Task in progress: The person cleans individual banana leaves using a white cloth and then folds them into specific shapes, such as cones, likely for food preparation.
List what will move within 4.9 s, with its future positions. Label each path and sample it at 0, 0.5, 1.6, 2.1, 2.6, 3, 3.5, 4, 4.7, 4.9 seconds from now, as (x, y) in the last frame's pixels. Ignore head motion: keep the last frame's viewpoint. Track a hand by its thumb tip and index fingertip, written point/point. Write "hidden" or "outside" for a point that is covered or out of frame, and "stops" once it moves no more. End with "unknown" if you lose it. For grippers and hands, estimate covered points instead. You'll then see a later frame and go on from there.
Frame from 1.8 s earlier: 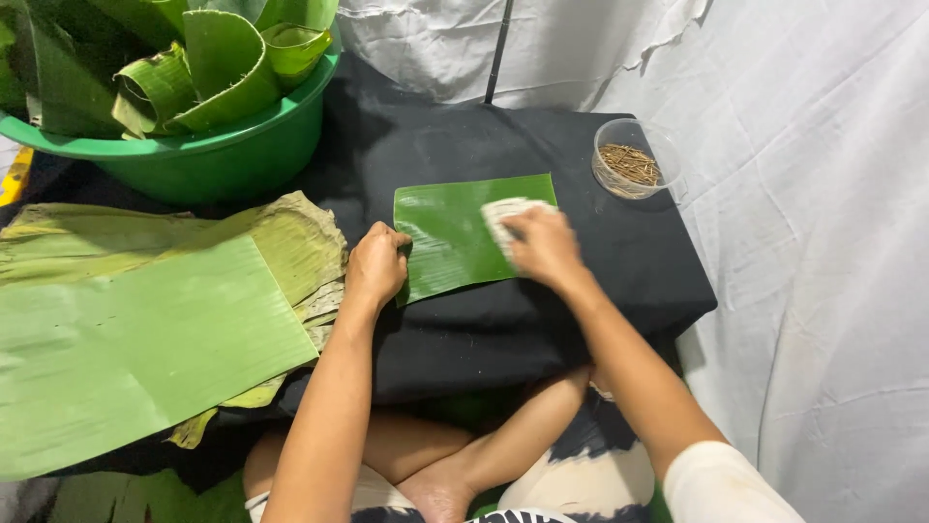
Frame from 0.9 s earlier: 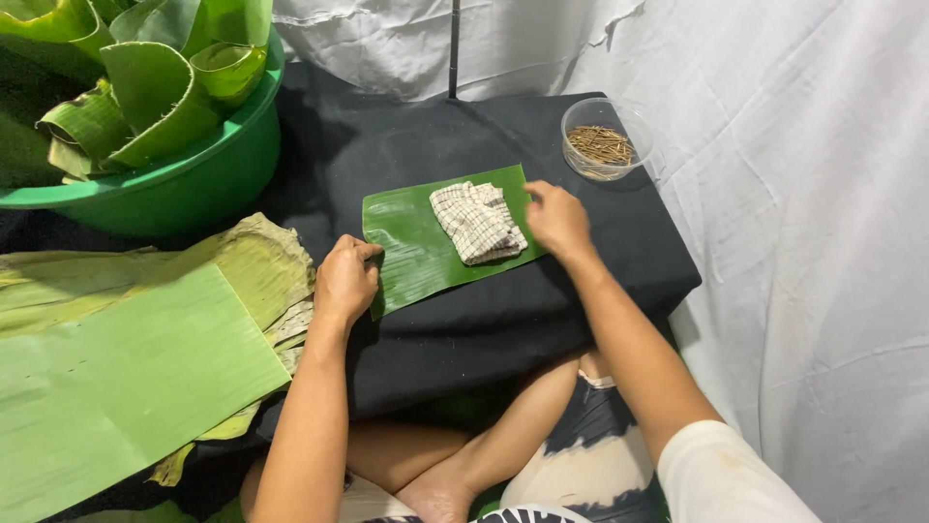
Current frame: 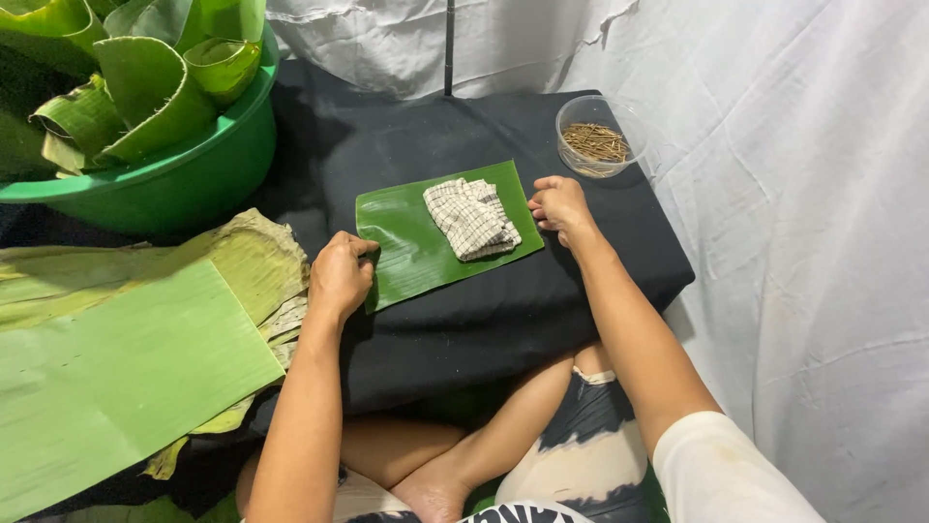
white checkered cloth: (472, 218) (472, 218) (449, 207) (469, 208) (393, 224) (450, 208) (441, 209) (393, 229) (444, 214) (391, 222)
left hand: (367, 264)/(377, 248) (366, 265)/(376, 249) (473, 231)/(467, 207) (489, 237)/(487, 213) (418, 249)/(413, 223) (468, 236)/(469, 209) (465, 241)/(462, 211) (421, 254)/(415, 228) (460, 246)/(462, 217) (415, 247)/(410, 220)
right hand: (536, 198)/(540, 185) (528, 210)/(524, 196) (532, 216)/(529, 190) stops

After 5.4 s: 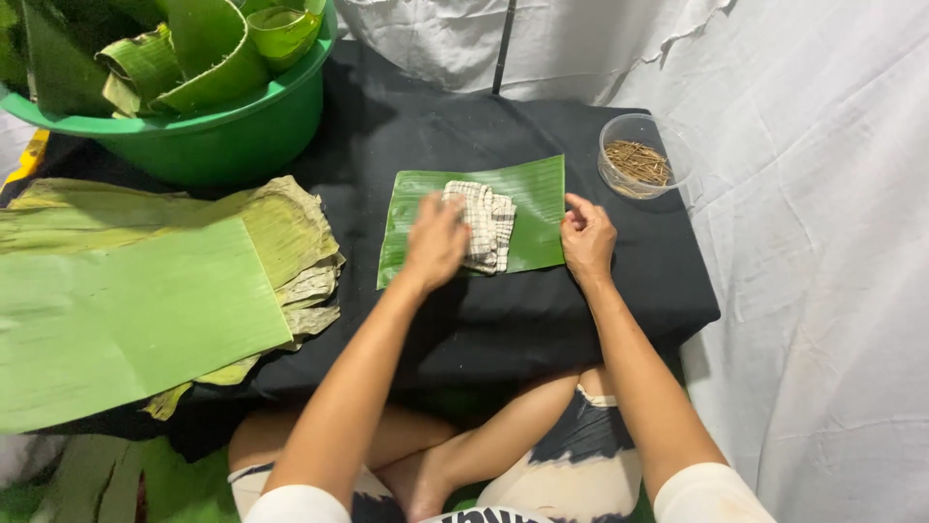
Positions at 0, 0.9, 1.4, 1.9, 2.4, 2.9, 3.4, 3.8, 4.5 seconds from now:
glossy green banana leaf piece: (473, 221) (475, 226) (445, 219) (488, 190) (485, 242) (478, 252) (457, 251) (454, 248) (466, 243)
white checkered cloth: (480, 225) (604, 215) (625, 231) stops
left hand: (462, 230)/(463, 200) (391, 246)/(405, 231) (372, 219)/(373, 194) (414, 234)/(403, 194) (417, 262)/(426, 235) (409, 249)/(425, 224) (401, 242)/(423, 220) (400, 238)/(422, 216) (399, 232)/(412, 209)
right hand: (565, 224)/(565, 197) (595, 244)/(593, 224) (490, 254)/(470, 236) (511, 240)/(515, 222) (558, 221)/(567, 203) (565, 209)/(573, 201) (517, 204)/(499, 220) (522, 195)/(499, 205) (509, 229)/(506, 227)

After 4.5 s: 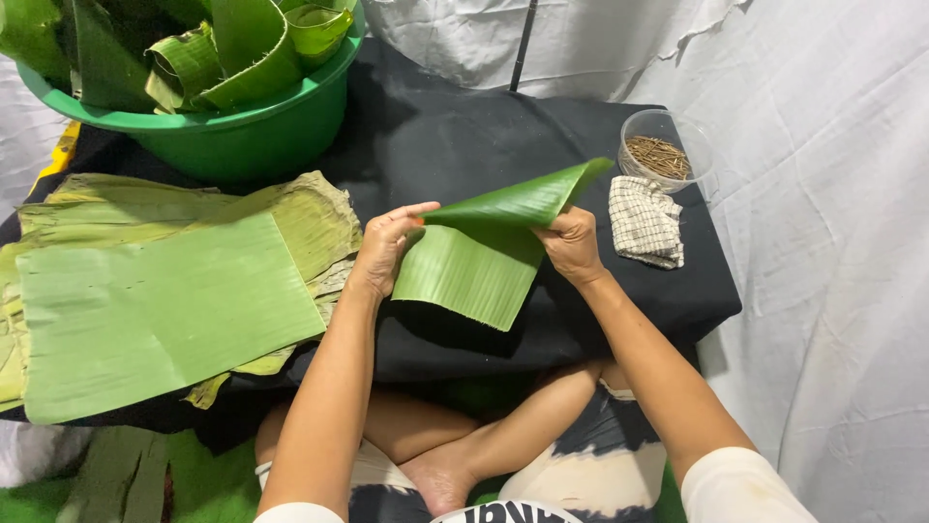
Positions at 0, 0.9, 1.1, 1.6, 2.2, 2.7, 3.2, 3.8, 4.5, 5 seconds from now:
glossy green banana leaf piece: (486, 237) (489, 235) (502, 237) (517, 266) (511, 259) (525, 274) (513, 257) (507, 193) (485, 194) (495, 182)
left hand: (420, 225)/(433, 203) (426, 220)/(425, 197) (433, 229)/(435, 206) (444, 240)/(452, 230) (450, 257)/(454, 232) (488, 292)/(503, 265) (496, 286)/(516, 232) (487, 251)/(480, 191) (501, 246)/(471, 212) (496, 251)/(472, 194)
right hand: (528, 222)/(525, 220) (545, 204)/(524, 205) (549, 215)/(533, 207) (521, 252)/(524, 232) (547, 246)/(536, 235) (562, 227)/(514, 230) (555, 202)/(539, 198) (527, 204)/(524, 203) (512, 215)/(542, 173) (512, 216)/(517, 203)

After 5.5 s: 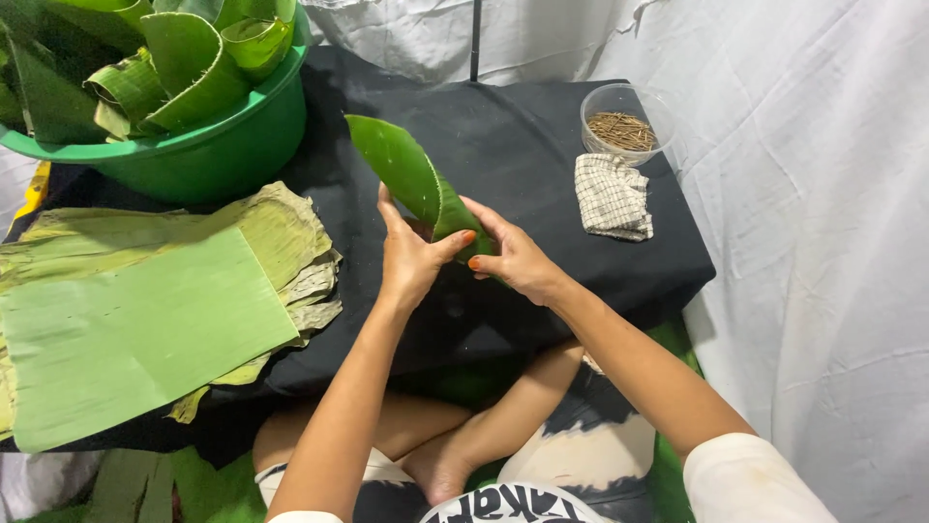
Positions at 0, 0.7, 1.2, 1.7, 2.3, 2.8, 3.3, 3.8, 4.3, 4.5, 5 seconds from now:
glossy green banana leaf piece: (421, 186) (455, 207) (474, 201) (493, 179) (516, 162) (521, 106) (524, 116) (527, 119) (525, 122) (521, 123) (513, 115)
small wooden pin: hidden hidden hidden hidden hidden hidden hidden hidden (609, 113) (574, 129) (564, 132)
left hand: (468, 232)/(385, 182) (472, 202)/(457, 187) (458, 186)/(433, 128) (509, 203)/(491, 124) (538, 170)/(536, 147) (555, 115)/(557, 102) (555, 123)/(557, 115) (554, 126)/(557, 119) stops
right hand: (464, 262)/(458, 198) (489, 255)/(481, 218) (498, 237)/(503, 201) (527, 212)/(532, 192) (559, 172)/(563, 151) (601, 116)/(603, 105) (615, 139)/(609, 137) (605, 153)/(600, 151) (616, 117)/(611, 102) (582, 134)/(577, 122) (570, 140)/(571, 137)

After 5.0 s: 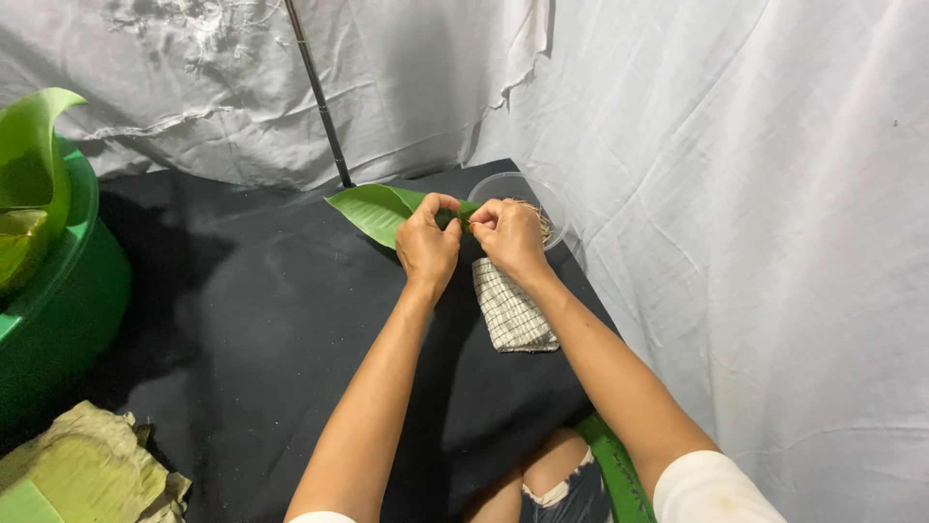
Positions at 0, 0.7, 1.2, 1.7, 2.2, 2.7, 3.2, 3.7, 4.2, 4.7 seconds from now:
glossy green banana leaf piece: (406, 212) (414, 211) (422, 211) (422, 209) (450, 204) (442, 211) (443, 198) (430, 239) (399, 245) (409, 262)
small wooden pin: (467, 221) (468, 222) (473, 221) (472, 215) (471, 206) (467, 214) (463, 225) (427, 278) hidden hidden
left hand: (455, 225)/(456, 211) (448, 206)/(443, 199) (459, 207)/(455, 201) (463, 213)/(460, 206) (453, 205)/(449, 171) (411, 212)/(382, 181) (409, 209)/(410, 182) (416, 236)/(361, 184) (402, 283)/(345, 205) (393, 364)/(349, 257)
right hand: (475, 229)/(475, 225) (471, 223)/(471, 214) (478, 221)/(479, 214) (477, 214)/(487, 209) (519, 187)/(526, 180) (528, 211)/(527, 202) (514, 253)/(514, 230) (453, 303)/(450, 257) (445, 216)/(398, 242) (448, 220)/(426, 224)

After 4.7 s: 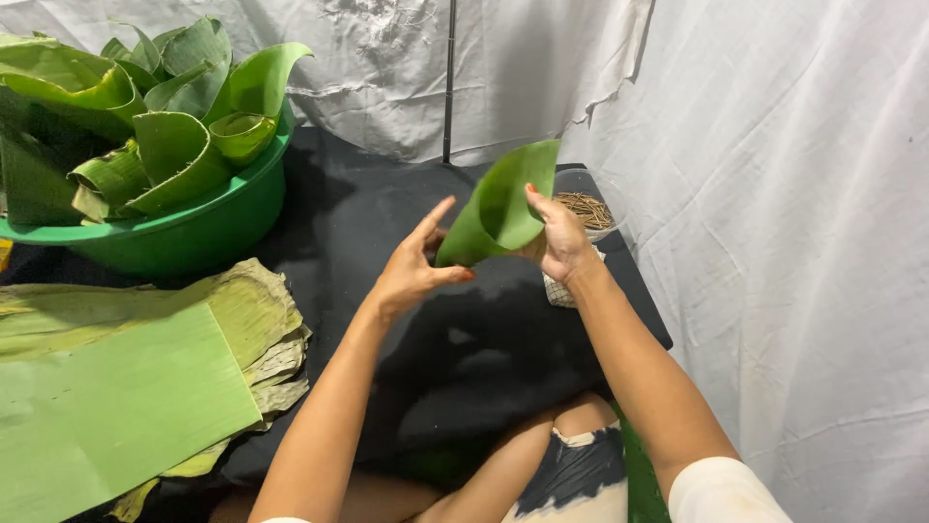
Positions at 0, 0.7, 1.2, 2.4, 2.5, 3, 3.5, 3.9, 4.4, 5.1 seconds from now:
glossy green banana leaf piece: (498, 212) (440, 221) (437, 209) (454, 250) (451, 251) (422, 252) (369, 253) (315, 245) (299, 244) (283, 171)
small wooden pin: hidden hidden hidden (411, 261) (404, 262) (375, 270) hidden hidden hidden hidden
left hand: (477, 284)/(456, 199) (390, 272)/(389, 239) (408, 290)/(395, 245) (395, 299)/(396, 260) (388, 296)/(386, 260) (341, 288)/(336, 263) (259, 276)/(255, 255) (181, 285)/(172, 264) (177, 297)/(169, 277) (181, 241)/(180, 230)
right hand: (532, 185)/(510, 190) (496, 221)/(494, 190) (471, 217)/(477, 202) (523, 256)/(492, 206) (511, 259)/(491, 209) (468, 240)/(466, 208) (407, 224)/(399, 188) (363, 202)/(358, 163) (356, 223)/(352, 216) (356, 150)/(367, 161)

